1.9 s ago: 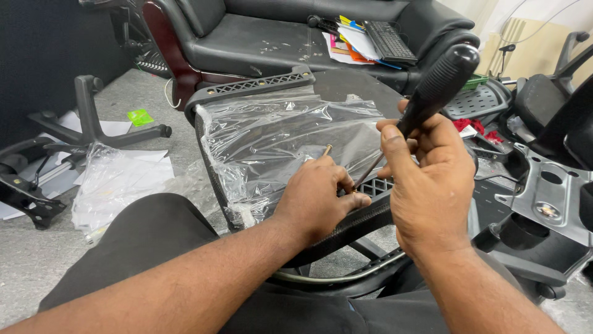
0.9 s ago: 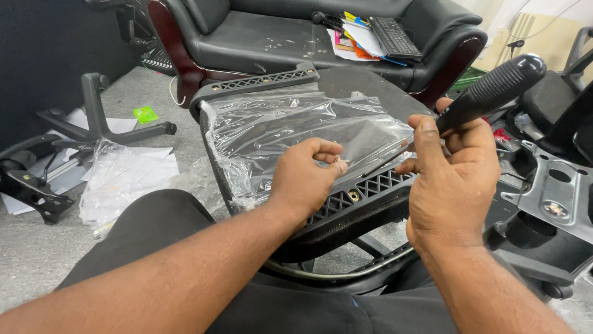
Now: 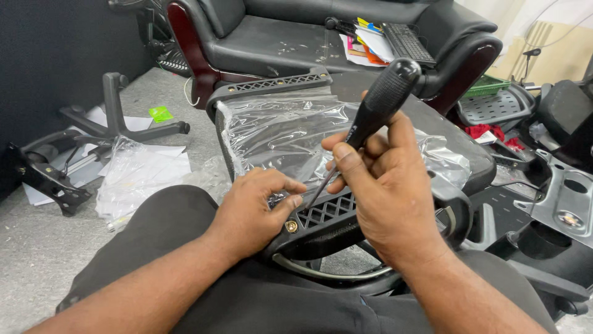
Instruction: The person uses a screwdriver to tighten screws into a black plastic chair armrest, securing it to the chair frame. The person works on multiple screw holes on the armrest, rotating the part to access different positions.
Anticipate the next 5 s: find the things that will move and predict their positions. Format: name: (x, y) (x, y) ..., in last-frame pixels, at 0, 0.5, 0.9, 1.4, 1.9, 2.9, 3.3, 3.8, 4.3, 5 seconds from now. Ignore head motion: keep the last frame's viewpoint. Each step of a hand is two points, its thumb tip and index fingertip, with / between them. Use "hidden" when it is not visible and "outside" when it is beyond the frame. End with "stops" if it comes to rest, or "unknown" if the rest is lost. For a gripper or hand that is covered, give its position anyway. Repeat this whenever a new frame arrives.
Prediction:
black-handled screwdriver: (364, 125) (333, 141) (324, 142) (331, 142) (330, 155) (309, 145) (319, 142) (323, 146) (328, 151) (322, 150)
left hand: (300, 200)/(301, 192) (298, 196)/(302, 188) (295, 187)/(299, 181) (326, 265)/(310, 172) (328, 255)/(315, 163) (330, 252)/(316, 184) (331, 253)/(317, 172) (331, 253)/(318, 167) (334, 250)/(323, 178) (318, 212)/(322, 209)
right hand: (341, 151)/(361, 106) (309, 162)/(328, 132) (300, 168)/(319, 134) (304, 158)/(321, 132) (351, 93)/(345, 82) (333, 63)/(306, 89) (349, 72)/(315, 82) (382, 81)/(309, 78) (357, 94)/(331, 103) (374, 108)/(314, 103)

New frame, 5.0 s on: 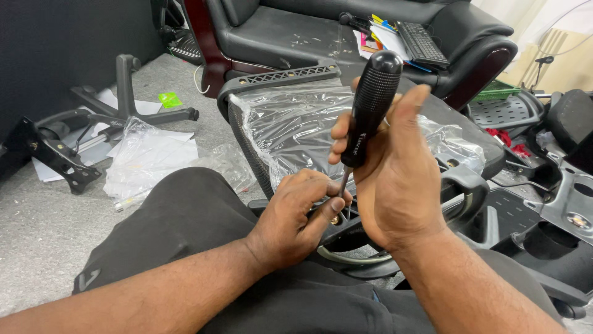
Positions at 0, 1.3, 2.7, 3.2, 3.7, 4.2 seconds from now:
black-handled screwdriver: (359, 137) (365, 134) (365, 130) (368, 130) (374, 131) (373, 129)
left hand: (340, 203)/(345, 200) (344, 207)/(340, 198) (344, 201)/(345, 193) (343, 200)/(348, 195) (344, 201)/(350, 188) (346, 200)/(349, 190)
right hand: (423, 95)/(353, 89) (391, 116)/(355, 110) (361, 144)/(359, 122) (365, 151)/(359, 125) (376, 153)/(359, 133) (374, 155)/(356, 134)

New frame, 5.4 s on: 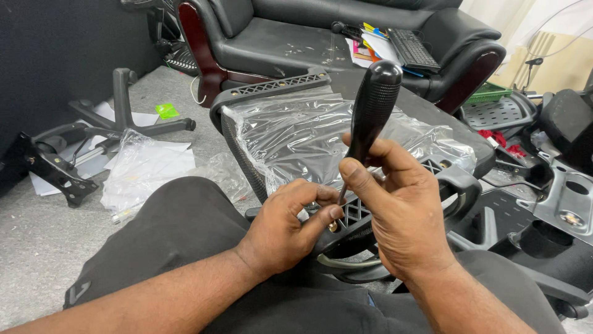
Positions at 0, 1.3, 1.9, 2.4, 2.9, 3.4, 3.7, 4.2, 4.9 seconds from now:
black-handled screwdriver: (362, 137) (360, 138) (380, 140) (375, 141) (369, 136) (366, 138) (374, 137) (372, 133) (369, 136)
left hand: (338, 212)/(338, 201) (339, 214)/(342, 203) (345, 216)/(340, 198) (344, 218)/(340, 202) (342, 218)/(341, 199) (349, 223)/(341, 211) (346, 217)/(354, 203) (344, 214)/(352, 198) (345, 217)/(353, 205)
right hand: (349, 166)/(348, 141) (350, 166)/(355, 138) (352, 166)/(356, 141) (352, 167)/(352, 146) (367, 160)/(363, 138) (357, 167)/(356, 145) (367, 161)/(362, 135) (366, 159)/(361, 140) (366, 157)/(359, 134)

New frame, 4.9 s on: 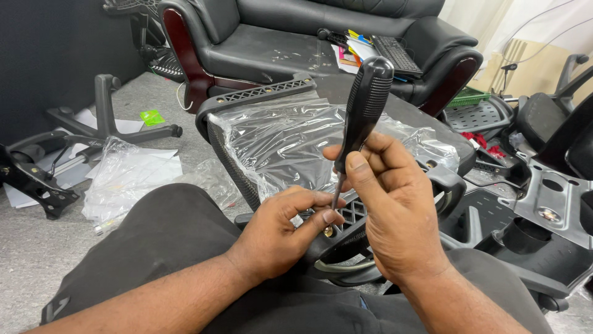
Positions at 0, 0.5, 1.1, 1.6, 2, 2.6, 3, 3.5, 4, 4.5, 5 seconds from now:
black-handled screwdriver: (356, 137) (355, 136) (364, 135) (363, 132) (365, 131) (359, 133) (366, 130) (372, 132) (354, 134) stops
left hand: (335, 218)/(343, 206) (336, 216)/(345, 207) (334, 218)/(343, 209) (339, 224)/(339, 206) (336, 222)/(336, 207) (340, 226)/(334, 212) (333, 231)/(339, 190) (338, 233)/(335, 202) (334, 218)/(334, 209) (340, 219)/(337, 210) (338, 216)/(343, 212)
right hand: (353, 157)/(346, 135) (346, 161)/(349, 141) (365, 154)/(359, 132) (352, 153)/(354, 130) (355, 153)/(351, 135) (346, 158)/(352, 132) (371, 147)/(365, 119) (355, 151)/(360, 122) (355, 153)/(350, 130) (360, 154)/(352, 130) (350, 156)/(351, 132)

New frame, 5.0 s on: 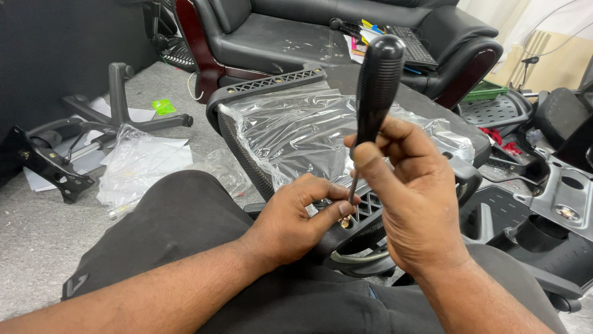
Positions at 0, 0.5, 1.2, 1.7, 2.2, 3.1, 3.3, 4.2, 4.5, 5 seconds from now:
black-handled screwdriver: (369, 125) (385, 127) (452, 107) (457, 125) (392, 136) (416, 147) (411, 154) (427, 166) (398, 139) (336, 114)
black plastic loop armrest: (379, 227) (379, 227) (379, 227) (379, 227) (379, 227) (421, 222) (422, 247) (434, 261) (408, 273) (408, 273)
plastic-wrapped office chair seat: (335, 140) (335, 140) (335, 140) (335, 140) (335, 140) (344, 147) (348, 147) (350, 145) (347, 139) (349, 153)
brass screw: (345, 221) (348, 220) (362, 198) (359, 152) hidden hidden hidden hidden hidden hidden
left hand: (350, 209)/(354, 205) (355, 217)/(346, 208) (366, 211)/(352, 201) (359, 169)/(358, 144) (358, 164)/(361, 169) (407, 179)/(398, 200) (404, 177)/(405, 195) (416, 192)/(420, 207) (391, 169)/(395, 185) (334, 144)/(340, 154)
right hand: (365, 148)/(366, 123) (363, 149)/(370, 116) (438, 121)/(444, 97) (428, 130)/(455, 121) (392, 138)/(403, 130) (412, 189)/(406, 199) (421, 217)/(422, 223) (446, 213)/(464, 216) (417, 180)/(440, 194) (438, 188)/(454, 176)

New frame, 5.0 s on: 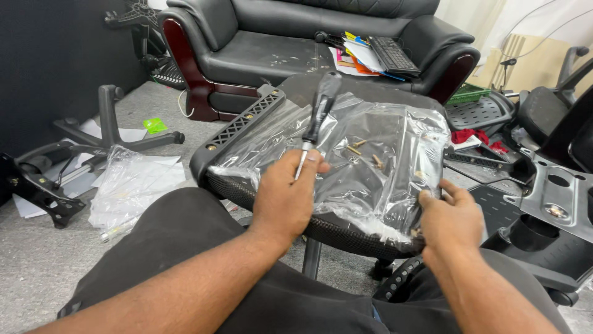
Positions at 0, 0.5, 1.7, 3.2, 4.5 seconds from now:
black-handled screwdriver: (314, 125) (280, 107) (236, 134) (350, 144) (396, 128)
plastic-wrapped office chair seat: (332, 162) (342, 156) (367, 159) (341, 132) (330, 140)
left hand: (313, 155)/(321, 164) (281, 134)/(283, 139) (239, 145)/(245, 158) (340, 171)/(332, 187) (337, 176)/(338, 192)
right hand: (422, 192)/(438, 179) (424, 189)/(445, 172) (490, 168)/(478, 194) (382, 122)/(383, 119) (405, 114)/(448, 77)

